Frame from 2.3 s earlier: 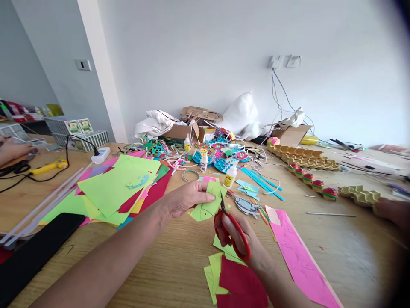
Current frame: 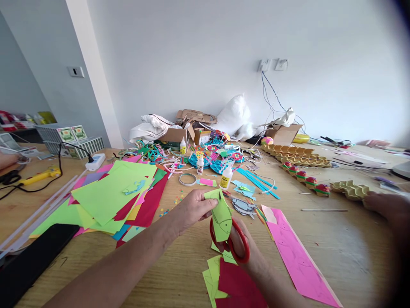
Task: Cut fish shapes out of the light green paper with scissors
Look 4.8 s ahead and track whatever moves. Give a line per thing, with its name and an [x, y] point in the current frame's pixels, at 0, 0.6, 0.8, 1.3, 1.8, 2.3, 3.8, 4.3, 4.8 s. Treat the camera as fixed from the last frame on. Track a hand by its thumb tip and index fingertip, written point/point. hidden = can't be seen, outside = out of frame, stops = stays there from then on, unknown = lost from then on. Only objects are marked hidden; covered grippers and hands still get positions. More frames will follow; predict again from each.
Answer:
red-handled scissors: [232, 230] [233, 230] [234, 230] [235, 230] [232, 228] [231, 227] [228, 227] [225, 227] [224, 227]
light green paper with fish outline: [221, 215] [222, 215] [223, 215] [223, 216] [218, 216] [215, 218] [208, 219] [203, 221] [200, 221]
left hand: [219, 201]/[215, 211] [221, 201]/[215, 211] [221, 200]/[215, 210] [220, 200]/[216, 213] [218, 197]/[213, 207] [216, 199]/[208, 211] [215, 202]/[207, 212] [210, 204]/[203, 212] [209, 205]/[202, 214]

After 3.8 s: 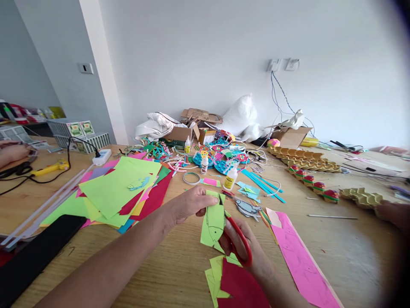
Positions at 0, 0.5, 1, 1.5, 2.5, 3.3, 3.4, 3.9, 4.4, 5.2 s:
red-handled scissors: [233, 228] [230, 227] [229, 227] [228, 227] [226, 228] [226, 229] stops
light green paper with fish outline: [213, 219] [208, 220] [205, 220] [204, 220] [198, 218] [195, 218] [195, 218] [197, 218] [195, 219] [190, 220]
left hand: [221, 202]/[212, 212] [216, 204]/[208, 212] [214, 204]/[207, 213] [214, 207]/[208, 215] [214, 207]/[205, 213] [210, 209]/[203, 215] [210, 210]/[204, 215] [211, 208]/[204, 214] [211, 210]/[205, 216] [207, 213]/[200, 217]
right hand: [220, 218]/[222, 241] [218, 220]/[223, 241] [216, 221]/[224, 245] [217, 222]/[223, 243] [214, 222]/[223, 243] [212, 224]/[221, 241] [212, 225]/[221, 241] [214, 223]/[222, 242] [215, 223]/[222, 244] [212, 228]/[220, 247]

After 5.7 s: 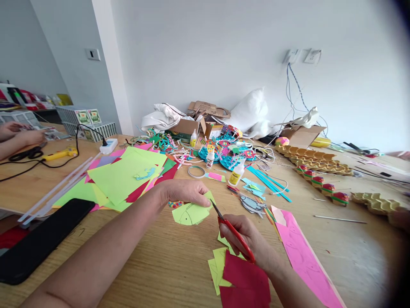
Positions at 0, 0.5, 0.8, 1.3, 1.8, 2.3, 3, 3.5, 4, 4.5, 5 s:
red-handled scissors: [229, 227] [250, 212] [242, 215] [236, 217] stops
light green paper with fish outline: [193, 212] [228, 180] [222, 182] [216, 183] [219, 187] stops
left hand: [209, 208]/[203, 210] [223, 181]/[223, 187] [237, 189]/[227, 201] [232, 188]/[218, 196] [235, 193]/[221, 200] [236, 193]/[222, 201] [236, 194]/[223, 202] [235, 194]/[223, 201] [235, 192]/[223, 201] [233, 191]/[222, 198] [235, 192]/[223, 201]
right hand: [214, 224]/[227, 242] [243, 201]/[239, 223] [236, 204]/[231, 222] [229, 207]/[225, 225] [231, 208]/[224, 223] [232, 208]/[227, 225] stops

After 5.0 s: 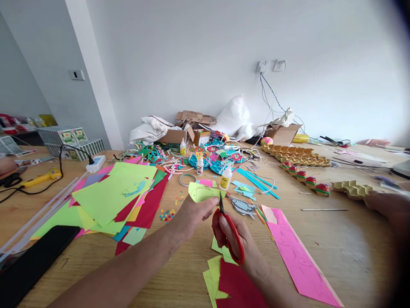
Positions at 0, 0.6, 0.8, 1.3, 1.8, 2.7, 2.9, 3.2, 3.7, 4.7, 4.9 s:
light green paper with fish outline: [205, 192] [206, 193] [206, 193] [204, 191] [202, 189] [203, 190] [203, 190] [203, 190] [200, 189] [204, 182] [204, 182]
left hand: [218, 198]/[209, 208] [219, 198]/[210, 210] [218, 199]/[209, 209] [217, 199]/[207, 206] [215, 200]/[202, 210] [216, 201]/[205, 209] [216, 202]/[205, 209] [215, 202]/[203, 209] [209, 205]/[202, 209] [212, 196]/[201, 203] [212, 197]/[203, 203]
right hand: [217, 215]/[216, 232] [217, 215]/[215, 231] [218, 216]/[215, 231] [217, 216]/[218, 235] [215, 218]/[217, 235] [217, 219]/[218, 236] [217, 219]/[219, 238] [217, 219]/[218, 237] [212, 222]/[221, 240] [213, 218]/[217, 235] [214, 217]/[216, 234]

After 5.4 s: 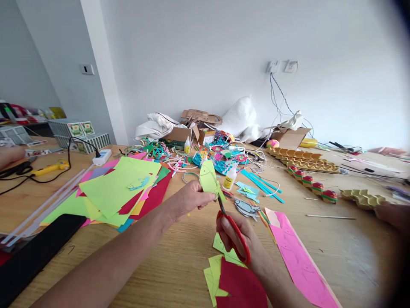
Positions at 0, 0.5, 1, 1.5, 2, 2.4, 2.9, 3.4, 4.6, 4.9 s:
red-handled scissors: [228, 222] [228, 223] [226, 223] [227, 223] [226, 224] [225, 224] [225, 223] [225, 224] [213, 203] [205, 192]
light green paper with fish outline: [209, 180] [210, 180] [209, 181] [211, 180] [210, 182] [210, 182] [211, 182] [211, 183] [199, 167] [190, 161]
left hand: [216, 197]/[208, 203] [216, 199]/[209, 203] [213, 201]/[205, 203] [213, 197]/[204, 202] [213, 199]/[203, 203] [212, 200]/[202, 204] [212, 198]/[205, 202] [212, 199]/[204, 201] [204, 175]/[201, 178] [196, 167]/[190, 174]
right hand: [218, 216]/[219, 233] [218, 218]/[221, 236] [215, 221]/[223, 237] [214, 220]/[222, 235] [213, 220]/[222, 236] [212, 222]/[224, 238] [213, 219]/[223, 237] [212, 221]/[222, 238] [206, 193]/[206, 218] [197, 184]/[195, 205]

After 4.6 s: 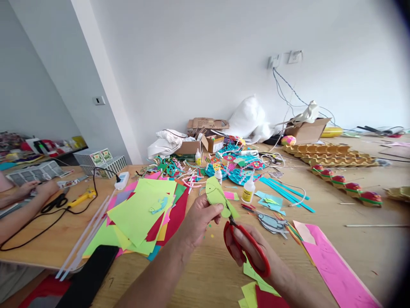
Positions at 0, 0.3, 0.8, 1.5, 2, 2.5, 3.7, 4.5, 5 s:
red-handled scissors: [239, 236] [228, 222] [231, 208] [235, 204] stops
light green paper with fish outline: [218, 197] [208, 190] [208, 185] [216, 180] [217, 181] [218, 183] [218, 182] stops
left hand: [225, 205]/[222, 208] [215, 197]/[210, 204] [211, 185]/[208, 192] [225, 180]/[217, 191] [227, 180]/[224, 184] [225, 182]/[226, 189] [226, 181]/[227, 180] [225, 181]/[222, 187] [224, 181]/[220, 187]
right hand: [230, 227]/[234, 252] [219, 215]/[220, 236] [222, 200]/[225, 222] [228, 196]/[228, 218] [229, 196]/[226, 217] [230, 197]/[228, 219] [228, 198]/[231, 221] [226, 200]/[225, 218] [226, 200]/[230, 220]

